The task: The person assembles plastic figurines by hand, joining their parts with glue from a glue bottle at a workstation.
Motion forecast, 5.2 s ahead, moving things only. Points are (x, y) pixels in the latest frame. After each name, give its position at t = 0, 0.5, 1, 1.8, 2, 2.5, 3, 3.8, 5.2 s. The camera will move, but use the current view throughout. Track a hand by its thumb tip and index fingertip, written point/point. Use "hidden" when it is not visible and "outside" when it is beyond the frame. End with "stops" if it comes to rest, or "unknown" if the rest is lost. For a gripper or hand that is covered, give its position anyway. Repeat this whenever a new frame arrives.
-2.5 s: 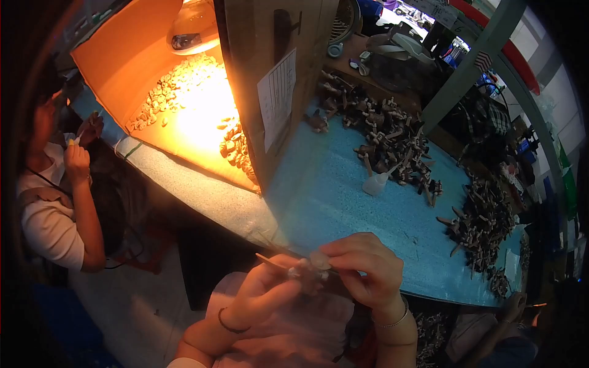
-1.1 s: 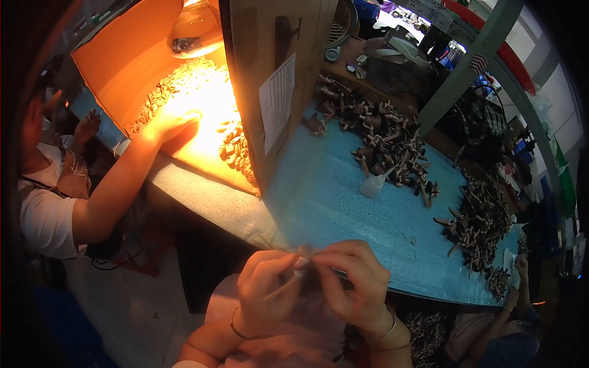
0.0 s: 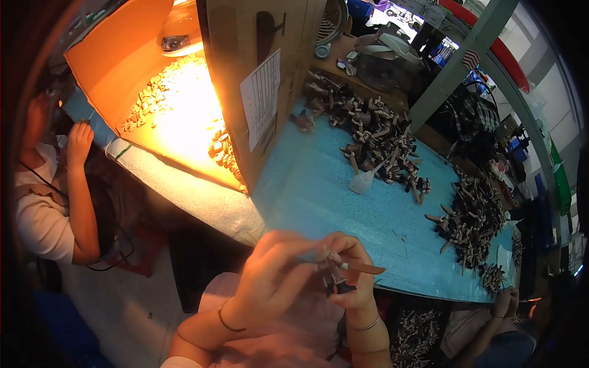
brown plastic figurine with sword: (333, 271) (332, 273) (328, 278) (314, 309) (315, 309) (310, 311) (310, 310) (315, 277) hidden
left hand: (298, 265)/(305, 243) (320, 288)/(313, 252) (333, 310)/(319, 252) (311, 326)/(321, 294) (311, 325)/(321, 296) (308, 323)/(313, 297) (307, 324)/(309, 297) (321, 308)/(304, 253) (329, 273)/(337, 247)
right hand: (325, 299)/(333, 244) (323, 305)/(327, 250) (314, 303)/(334, 253) (311, 318)/(323, 296) (313, 318)/(324, 296) (310, 318)/(322, 296) (312, 315)/(327, 291) (307, 302)/(314, 253) (471, 193)/(482, 185)

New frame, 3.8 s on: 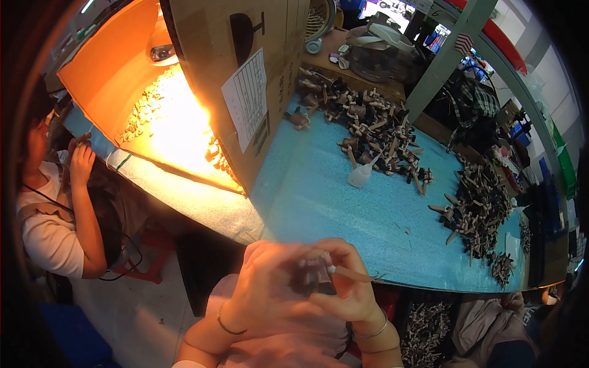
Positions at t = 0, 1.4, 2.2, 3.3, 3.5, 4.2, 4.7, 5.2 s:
brown plastic figurine with sword: hidden hidden (351, 249) (284, 236) (287, 244) (289, 249) stops
translucent white glue bottle: (360, 176) (360, 176) (360, 176) (411, 228) (418, 291) (398, 306) (400, 308) (407, 313)
left hand: (320, 306)/(299, 250) (331, 270)/(337, 242) (336, 264)/(343, 233) (283, 243)/(273, 229) (281, 245)/(269, 243) unknown
right hand: (306, 300)/(311, 250) (474, 180)/(485, 172) (355, 259)/(355, 236) (433, 237)/(413, 215) (420, 317)/(426, 271) (385, 334)/(408, 291) (389, 338)/(410, 293) (398, 340)/(415, 297)

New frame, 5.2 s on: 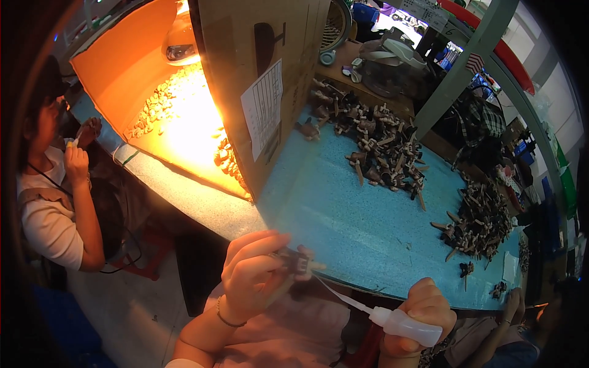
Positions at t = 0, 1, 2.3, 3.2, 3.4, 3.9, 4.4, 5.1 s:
brown plastic figurine with sword: (295, 263) (289, 262) (288, 267) (282, 263) (264, 260) (228, 255) (166, 262) (173, 260)
translucent white glue bottle: (407, 327) (398, 324) (408, 318) (411, 258) (371, 204) hidden hidden hidden
left hand: (292, 262)/(276, 260) (298, 278)/(275, 256) (294, 284)/(273, 260) (287, 280)/(263, 256) (270, 275)/(248, 255) (232, 267)/(214, 255) (172, 273)/(154, 261) (180, 269)/(162, 259)
right hand: (396, 352)/(414, 312) (386, 353)/(406, 310) (405, 343)/(419, 301) (418, 271)/(413, 251) (371, 207)/(374, 199) (342, 174)/(358, 160) (220, 127)/(221, 124) (193, 175)/(185, 168)

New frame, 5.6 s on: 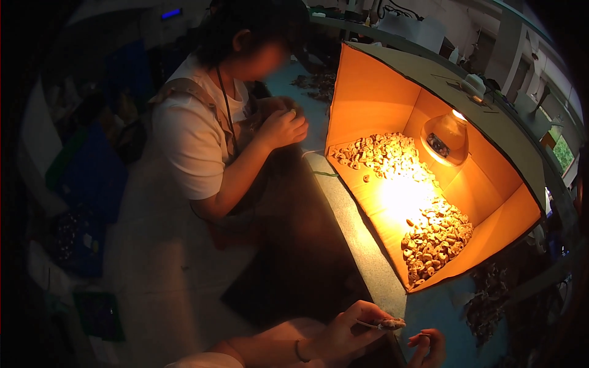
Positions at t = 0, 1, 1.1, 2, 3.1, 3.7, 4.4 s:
brown plastic figurine with sword: (387, 325) (412, 348) (414, 348) (416, 354) (421, 343) (418, 340) (424, 365)
small brown figurine head piece: hidden (435, 346) (434, 346) (423, 352) (427, 337) (425, 334) hidden
left hand: (381, 331)/(383, 315) (399, 356)/(410, 340) (400, 357)/(411, 341) (399, 363)/(410, 350) (410, 351)/(414, 339) (409, 350)/(413, 335) outside/(437, 348)
right hand: (424, 336)/(422, 330) (432, 347)/(440, 342) (433, 347)/(440, 342) (419, 358)/(431, 352) (425, 353)/(436, 346) (409, 347)/(437, 338) outside/(436, 348)

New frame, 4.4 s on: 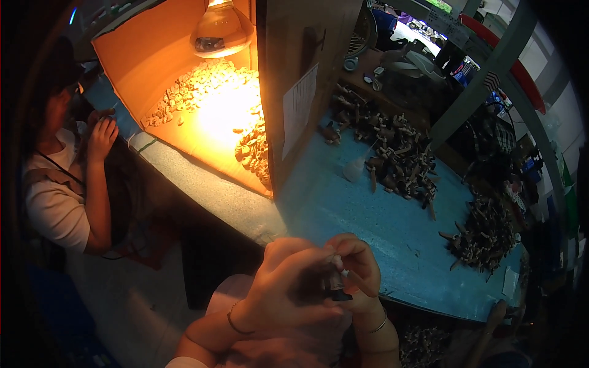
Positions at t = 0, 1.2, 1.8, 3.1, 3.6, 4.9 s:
brown plastic figurine with sword: (331, 279) (321, 311) (318, 322) (334, 276) (336, 281) hidden
left hand: (335, 308)/(328, 253) (320, 320)/(314, 295) (305, 339)/(316, 307) (329, 303)/(324, 233) (326, 304)/(325, 243) (389, 210)/(392, 206)
right hand: (321, 310)/(337, 250) (324, 322)/(336, 294) (317, 327)/(332, 302) (338, 294)/(319, 273) (328, 304)/(345, 256) (494, 256)/(496, 261)

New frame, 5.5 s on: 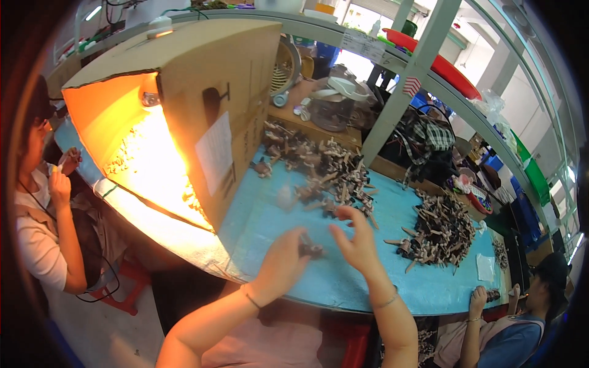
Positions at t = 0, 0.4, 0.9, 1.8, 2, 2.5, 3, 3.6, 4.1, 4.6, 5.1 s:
brown plastic figurine with sword: (310, 249) (271, 265) (253, 261) (265, 275) (265, 276) (264, 277) (261, 276) stops
translucent white glue bottle: (286, 196) (289, 197) (342, 250) (351, 313) (349, 316) (347, 314) (347, 313) (343, 310) (348, 311) (353, 301) hidden
left hand: (308, 257)/(305, 231) (271, 271)/(270, 262) (254, 271)/(245, 257) (258, 278)/(248, 276) unknown
right hand: (333, 227)/(340, 210) (287, 206)/(298, 189) (336, 263)/(343, 246) (338, 338)/(360, 306) (329, 341)/(350, 310) (331, 332)/(348, 308) (335, 335)/(352, 305) (331, 335)/(351, 301) (325, 336)/(342, 300) (348, 326)/(357, 292) unknown

